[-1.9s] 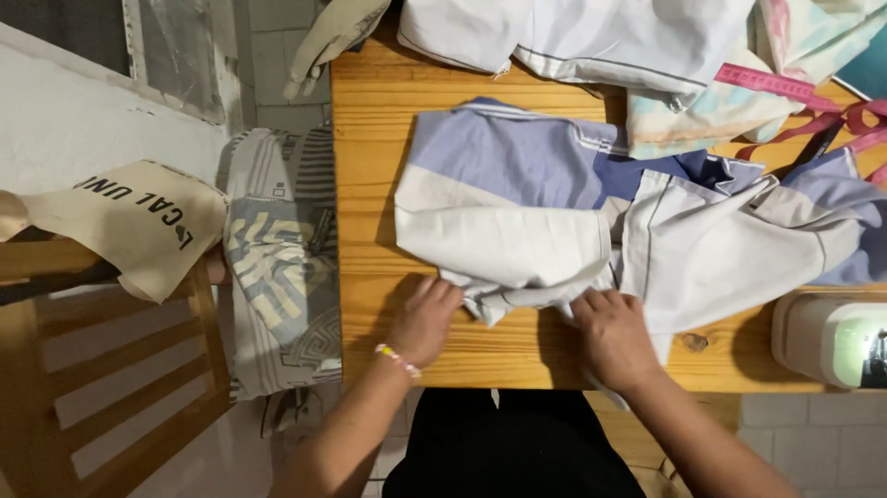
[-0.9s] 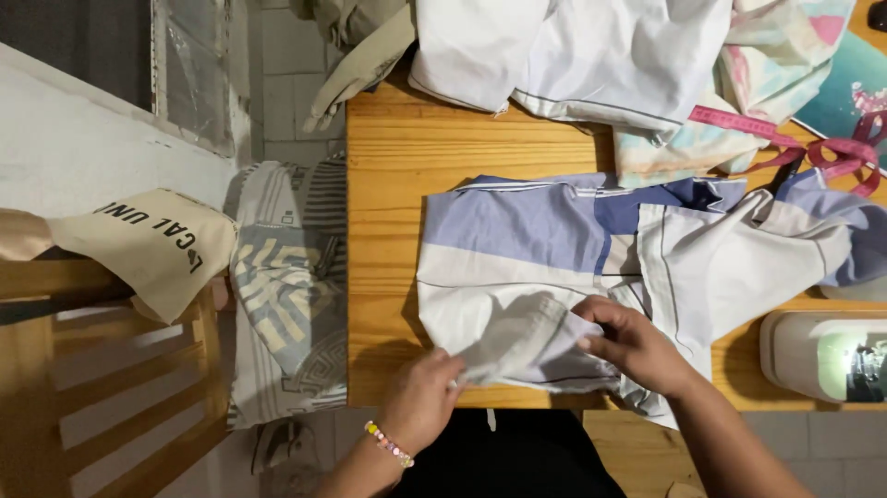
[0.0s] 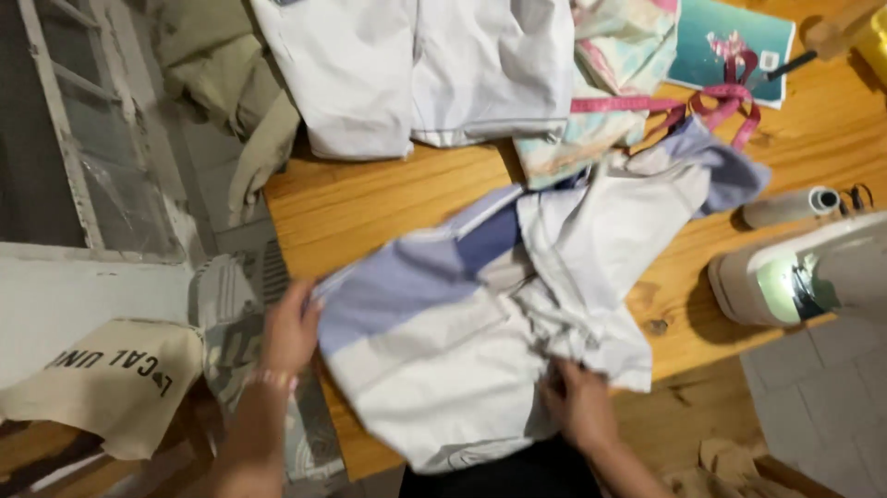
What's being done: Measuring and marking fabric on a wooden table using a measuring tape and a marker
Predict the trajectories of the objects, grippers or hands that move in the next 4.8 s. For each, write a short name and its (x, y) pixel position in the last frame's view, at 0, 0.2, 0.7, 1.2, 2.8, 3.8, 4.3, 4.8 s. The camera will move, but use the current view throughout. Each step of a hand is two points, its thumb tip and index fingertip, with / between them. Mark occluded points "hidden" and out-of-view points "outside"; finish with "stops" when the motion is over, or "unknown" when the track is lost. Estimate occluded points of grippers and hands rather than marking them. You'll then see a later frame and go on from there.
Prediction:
blue and white striped fabric: (513, 297) (499, 305) (497, 326) (484, 234) (464, 233) (507, 74) (484, 205) (497, 234)
left hand: (322, 305)/(320, 298) (315, 358)/(303, 341) (369, 404)/(374, 387) (368, 360)/(356, 328) (354, 396)/(350, 363) (222, 196)/(223, 167) (360, 359)/(355, 352) (377, 415)/(372, 428)
right hand: (546, 396)/(555, 367) (563, 385)/(562, 372) (630, 277)/(630, 265) (627, 40)/outside (584, 386)/(579, 375) (835, 34)/outside (633, 307)/(636, 299) (669, 349)/(667, 344)

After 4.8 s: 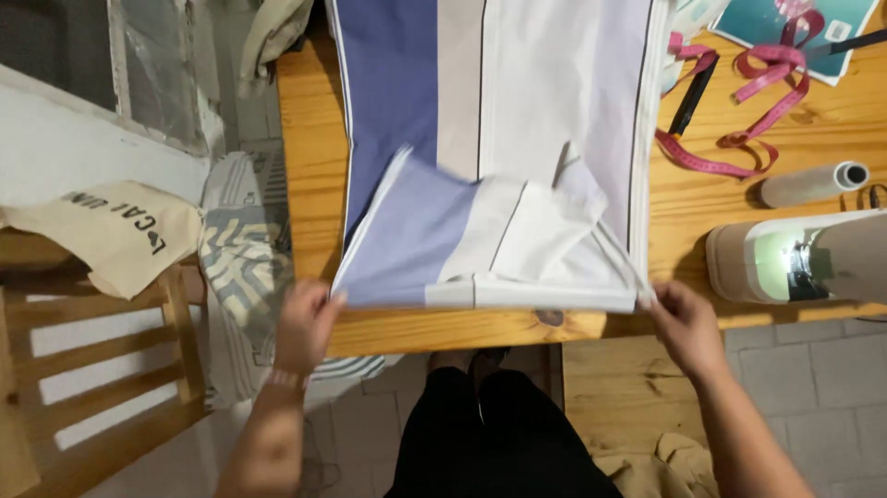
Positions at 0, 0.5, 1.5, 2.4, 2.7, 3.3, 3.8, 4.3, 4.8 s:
blue and white striped fabric: (496, 145) (491, 184) (478, 193) (480, 200) (478, 200) (477, 197) (490, 184) (482, 176) (478, 193)
left hand: (341, 296)/(333, 306) (372, 246)/(361, 228) (325, 271)/(330, 267) (350, 211)/(345, 212) (345, 208)/(338, 204) (356, 233)/(337, 234) (363, 195)/(358, 195) (351, 221)/(351, 220) (357, 347)/(344, 340)
right hand: (645, 302)/(644, 298) (614, 266)/(607, 245) (572, 241)/(581, 228) (632, 236)/(635, 239) (630, 235)/(637, 231) (615, 246)/(637, 244) (624, 205)/(648, 196) (613, 215)/(634, 208) (608, 332)/(638, 305)

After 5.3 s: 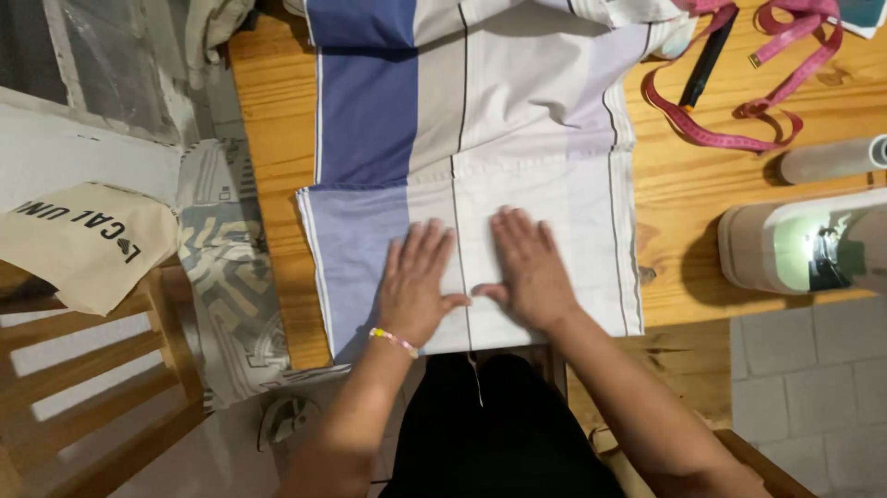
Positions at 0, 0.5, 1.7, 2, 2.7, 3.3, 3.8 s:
pink measuring tape: (755, 94) (755, 94) (684, 204) (686, 218) stops
left hand: (471, 302)/(452, 233) (395, 273)/(351, 207) (589, 215)/(583, 216) (636, 155)/(635, 155) (616, 153)/(632, 129) (613, 149)/(618, 132) (615, 149)/(615, 145)
right hand: (472, 292)/(493, 219) (546, 222)/(574, 178) (708, 308)/(702, 312) (656, 336)/(657, 336) (627, 323)/(632, 314) (630, 328)/(638, 318) (630, 327)/(638, 320)

